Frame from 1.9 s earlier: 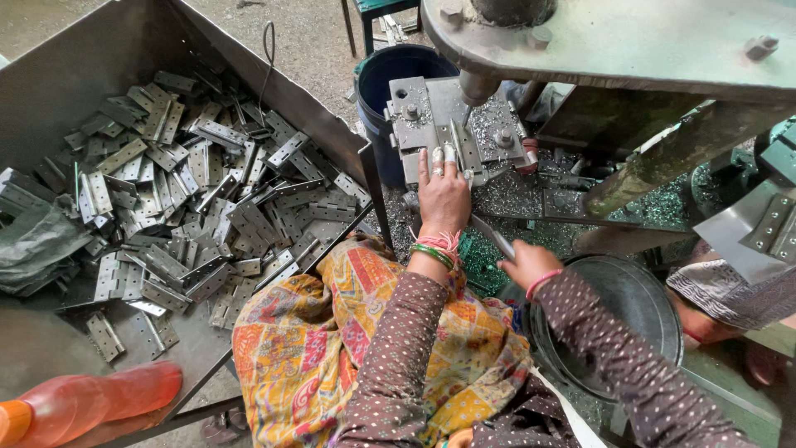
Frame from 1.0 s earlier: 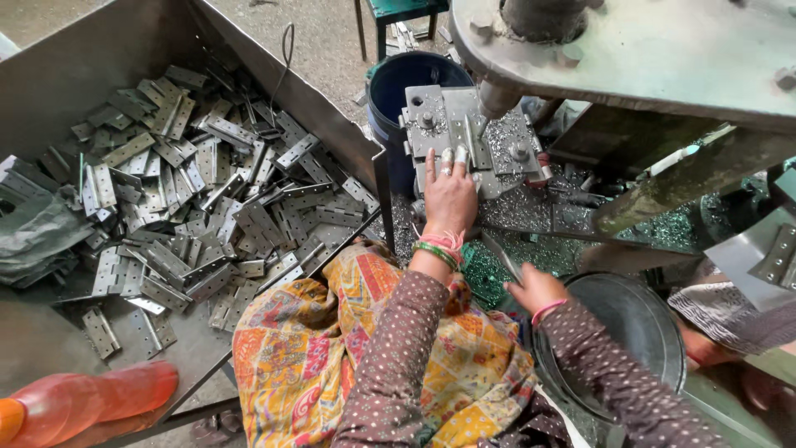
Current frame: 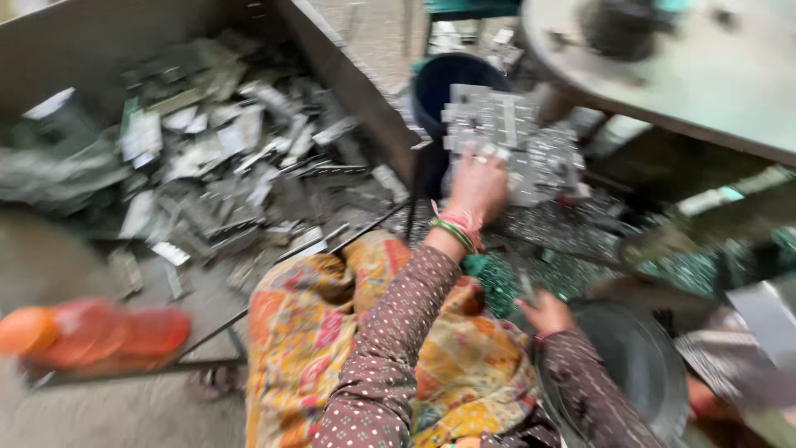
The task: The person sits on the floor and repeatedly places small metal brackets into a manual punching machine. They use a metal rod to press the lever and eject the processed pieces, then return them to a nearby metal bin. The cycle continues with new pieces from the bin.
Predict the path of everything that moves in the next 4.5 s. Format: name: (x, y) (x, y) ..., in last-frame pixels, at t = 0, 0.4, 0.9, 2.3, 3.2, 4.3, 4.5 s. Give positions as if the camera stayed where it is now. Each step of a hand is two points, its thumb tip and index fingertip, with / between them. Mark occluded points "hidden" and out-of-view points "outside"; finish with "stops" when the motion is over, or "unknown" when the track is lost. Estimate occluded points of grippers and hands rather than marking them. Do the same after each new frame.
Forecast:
metal lever handle: (522, 281) (541, 260) (545, 261) (524, 270) (527, 256) (531, 257) (523, 278)
perforated steel hinge: (507, 123) (507, 123) (507, 123) (507, 123) (507, 123) (516, 99) hidden
perforated steel hinge: hidden hidden (268, 183) (514, 158) (513, 165) (516, 144) (515, 139)
left hand: (512, 182)/(499, 182) (336, 221)/(319, 198) (299, 197)/(297, 183) (504, 190)/(501, 177) (510, 192)/(503, 179) (510, 175)/(504, 168) (510, 172)/(503, 164)
right hand: (514, 298)/(531, 297) (552, 257)/(561, 256) (555, 256)/(563, 255) (517, 283)/(533, 287) (523, 282)/(543, 280) (529, 284)/(550, 283) (520, 296)/(535, 293)

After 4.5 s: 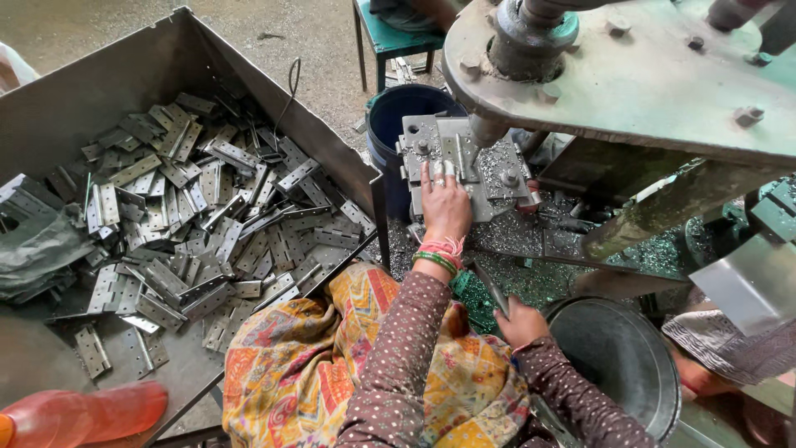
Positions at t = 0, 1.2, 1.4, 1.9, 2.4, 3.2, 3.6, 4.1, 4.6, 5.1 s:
metal lever handle: (494, 291) (505, 285) (496, 277) (500, 280) (495, 270) (489, 288) (488, 288) (486, 292) (491, 286) (493, 283)
perforated steel hinge: (460, 159) (477, 231) (476, 206) (427, 198) (462, 192) (461, 182) (461, 179) (455, 169) (454, 157) (452, 148)
left hand: (461, 191)/(453, 184) (467, 245)/(465, 233) (471, 215)/(465, 212) (431, 210)/(407, 190) (471, 213)/(455, 187) (469, 206)/(455, 188) (470, 205)/(456, 189) (461, 196)/(453, 182) (461, 190)/(452, 179) (457, 179)/(451, 172)
right hand: (493, 309)/(507, 305) (512, 277)/(528, 263) (509, 276)/(525, 263) (509, 278)/(518, 268) (502, 280)/(511, 276) (488, 310)/(502, 306) (489, 310)/(501, 306) (486, 311)/(501, 306) (490, 304)/(508, 298) (491, 305)/(510, 299)

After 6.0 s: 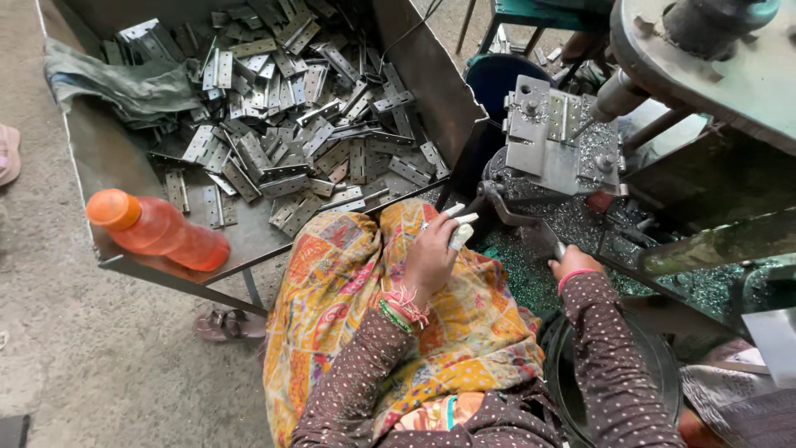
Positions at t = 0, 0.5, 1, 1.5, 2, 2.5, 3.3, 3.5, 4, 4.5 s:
metal lever handle: (551, 239) (556, 235) (566, 238) (573, 238) (582, 240) (578, 250) (558, 256) (560, 255) (563, 258) (568, 259)
perforated steel hinge: hidden hidden hidden hidden hidden hidden (263, 158) (269, 152) (301, 181) (284, 181)
left hand: (462, 234)/(458, 221) (453, 290)/(456, 271) (377, 237)/(387, 226) (321, 219)/(346, 211) (320, 217)/(345, 210) (275, 224)/(293, 212) (299, 195)/(282, 185) (296, 180)/(289, 166) (297, 203)/(292, 204) (275, 192)/(277, 184)
right hand: (550, 262)/(571, 257) (560, 264)/(578, 258) (572, 263)/(588, 257) (576, 261)/(594, 255) (563, 259)/(582, 262) (560, 266)/(577, 273) (550, 277)/(565, 278) (553, 275)/(566, 276) (554, 279)/(565, 279) (560, 281)/(569, 282)

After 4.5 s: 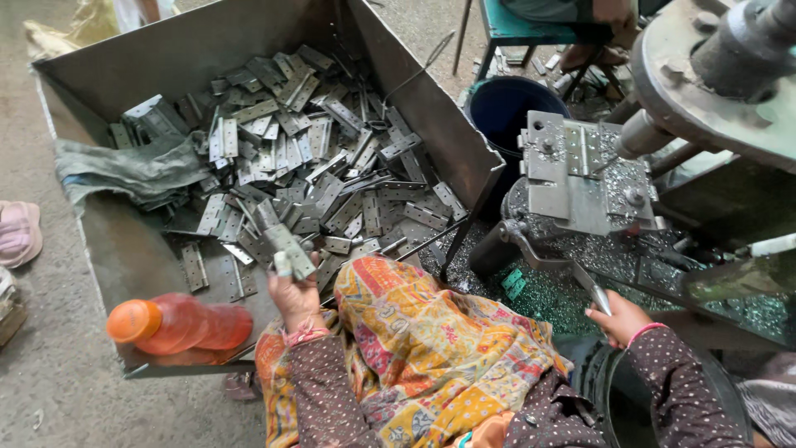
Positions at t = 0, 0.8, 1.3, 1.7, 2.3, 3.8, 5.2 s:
metal lever handle: (592, 287) (593, 288) (578, 294) (581, 295) (562, 307) (567, 303) (586, 285)
perforated steel hinge: (287, 248) (301, 264) (550, 202) (595, 204) (588, 187) (578, 168) (561, 193)
left hand: (279, 258)/(280, 248) (296, 277)/(289, 261) (529, 236)/(542, 204) (594, 246)/(580, 218) (585, 218)/(575, 201) (572, 205)/(563, 194) (579, 218)/(574, 201)
right hand: (587, 313)/(595, 311) (584, 312)/(594, 310) (572, 312)/(586, 310) (577, 314)/(595, 300) (560, 322)/(573, 311) (567, 323)/(582, 311) (604, 294)/(607, 281)

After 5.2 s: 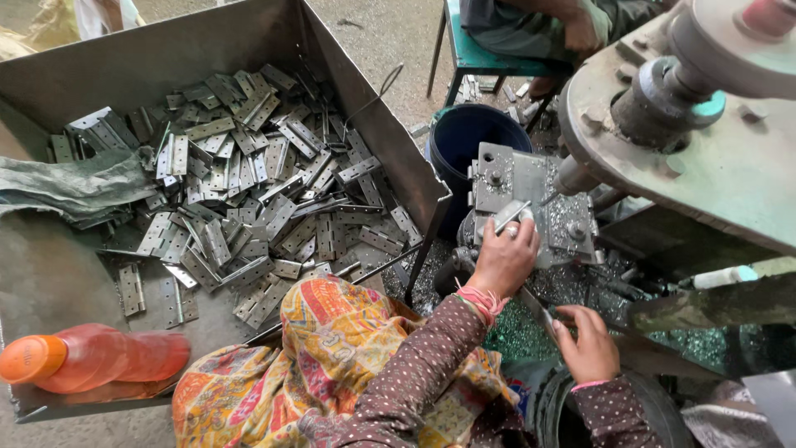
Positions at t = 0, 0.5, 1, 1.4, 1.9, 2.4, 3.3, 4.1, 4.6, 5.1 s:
metal lever handle: (541, 312) (547, 314) (527, 330) (529, 325) (524, 325) (523, 321) (521, 303) (520, 320) (517, 316) (538, 295)
perforated steel hinge: (511, 218) (535, 236) (538, 215) (535, 213) (532, 205) (526, 188) (528, 178) (533, 190) (536, 175) (539, 183)
left hand: (533, 243)/(529, 226) (543, 264)/(530, 235) (535, 245)/(530, 219) (538, 247)/(530, 221) (533, 234)/(529, 210) (525, 217)/(519, 204) (521, 215)/(513, 209) (525, 229)/(517, 220) (530, 218)/(521, 212) (437, 291)/(435, 279)
right hand: (557, 322)/(562, 309) (552, 326)/(554, 311) (521, 351)/(537, 336) (526, 348)/(541, 336) (523, 349)/(538, 336) (523, 342)/(538, 332) (521, 331)/(536, 323) (516, 340)/(530, 328) (519, 344)/(533, 328) (548, 327)/(562, 319)

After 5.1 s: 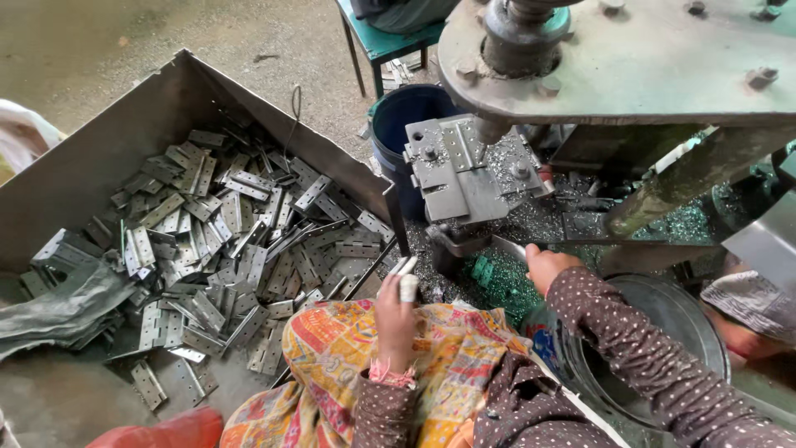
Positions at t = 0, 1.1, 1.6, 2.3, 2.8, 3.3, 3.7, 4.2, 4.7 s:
metal lever handle: (511, 248) (512, 259) (520, 251) (520, 245) (518, 244) (530, 251) (525, 252) (522, 250) (515, 261)
left hand: (409, 281)/(405, 270) (470, 329)/(465, 303) (483, 302)/(482, 280) (462, 304)/(461, 286) (465, 302)/(461, 283) (456, 291)/(456, 272) (456, 291)/(457, 273) (458, 299)/(456, 280) (457, 299)/(456, 279)
right hand: (531, 273)/(541, 261) (527, 279)/(547, 267) (539, 273)/(555, 264) (537, 266)/(552, 254) (531, 266)/(552, 256) (542, 270)/(553, 256) (536, 265)/(551, 259) (536, 266)/(554, 262) (530, 282)/(552, 274)

